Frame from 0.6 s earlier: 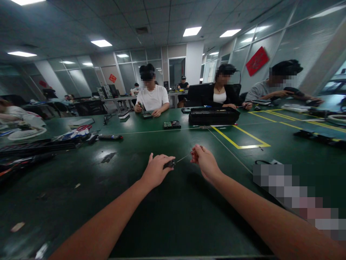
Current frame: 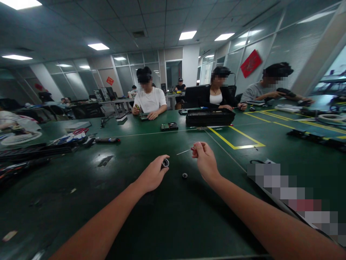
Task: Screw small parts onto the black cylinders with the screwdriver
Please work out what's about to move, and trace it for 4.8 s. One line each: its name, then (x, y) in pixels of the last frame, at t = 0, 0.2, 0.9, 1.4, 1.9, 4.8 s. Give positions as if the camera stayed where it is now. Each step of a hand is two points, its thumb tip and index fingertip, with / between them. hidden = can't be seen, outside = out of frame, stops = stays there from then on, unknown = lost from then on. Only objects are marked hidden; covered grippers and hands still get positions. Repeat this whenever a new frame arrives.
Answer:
black cylinder with silver rim: (164, 164) (173, 171) (180, 175) (173, 164) (132, 154) hidden
left hand: (168, 168)/(170, 157) (181, 177)/(179, 165) (187, 184)/(184, 178) (179, 167)/(181, 164) (137, 147)/(138, 146) unknown
right hand: (197, 142)/(194, 146) (198, 142)/(195, 145) (197, 142)/(193, 146) (196, 142)/(193, 146) (195, 143)/(192, 147) (189, 144)/(187, 152)

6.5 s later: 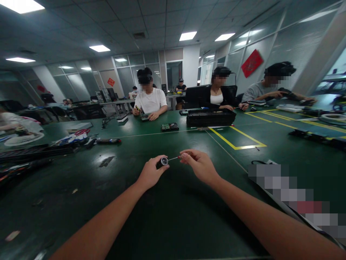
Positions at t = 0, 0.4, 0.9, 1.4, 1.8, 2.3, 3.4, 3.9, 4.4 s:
thin screwdriver with red handle: (179, 157) (179, 159) (182, 160) (182, 161) (182, 161) (181, 159) (184, 157) (183, 159) (187, 154)
black cylinder with silver rim: (162, 162) (164, 165) (165, 166) (167, 169) (167, 169) (165, 166) (167, 170) (168, 169) (164, 161)
small round cap: (164, 161) (166, 163) (168, 165) (169, 168) (169, 168) (168, 165) (170, 169) (172, 169) (180, 174)
left hand: (167, 166)/(168, 158) (169, 168)/(169, 160) (171, 170)/(171, 162) (171, 172)/(172, 163) (172, 173)/(172, 164) (171, 171)/(171, 162) (173, 176)/(173, 166) (174, 175)/(174, 162) (169, 165)/(170, 158)
right hand: (183, 154)/(179, 154) (181, 154)/(185, 163) (184, 153)/(179, 152) (185, 153)/(181, 149) (185, 152)/(181, 150) (184, 154)/(181, 150) (189, 147)/(187, 152) (185, 152)/(183, 155) (192, 147)/(189, 152)

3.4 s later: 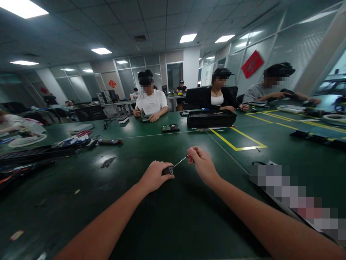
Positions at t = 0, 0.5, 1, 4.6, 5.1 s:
black cylinder with silver rim: (168, 170) (169, 170) (165, 162) hidden hidden
small round cap: (171, 170) (173, 170) (181, 175) hidden hidden
left hand: (174, 177)/(174, 167) (175, 176)/(175, 163) (170, 165)/(170, 159) unknown

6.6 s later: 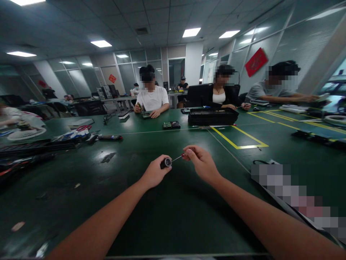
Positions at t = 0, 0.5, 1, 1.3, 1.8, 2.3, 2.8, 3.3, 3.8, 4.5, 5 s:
right hand: (187, 150)/(183, 151) (184, 152)/(187, 161) (185, 152)/(181, 157) (185, 155)/(180, 149) (182, 156)/(179, 151) (183, 155)/(179, 149) (188, 148)/(186, 152) (189, 147)/(186, 152) (185, 150)/(187, 157) (184, 154)/(180, 151) (185, 152)/(181, 153)

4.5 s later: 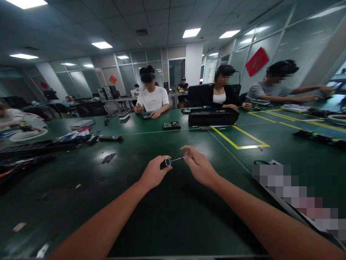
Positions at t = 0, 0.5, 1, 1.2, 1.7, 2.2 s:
thin screwdriver with red handle: (182, 158) (182, 159) (185, 155) (187, 156) (184, 149) (185, 151)
black cylinder with silver rim: (166, 163) (166, 163) (168, 164) (168, 166) (164, 162) (172, 170)
small round cap: (168, 162) (168, 163) (171, 163) (172, 165) (175, 170) hidden
left hand: (171, 168)/(172, 159) (170, 168)/(171, 159) (172, 168)/(174, 159) (172, 170)/(173, 161) (168, 166)/(170, 159) (175, 175)/(175, 172)
right hand: (184, 154)/(180, 152) (185, 153)/(181, 154) (190, 146)/(188, 152) (193, 146)/(190, 152) (187, 149)/(185, 145) (187, 149)/(185, 147)

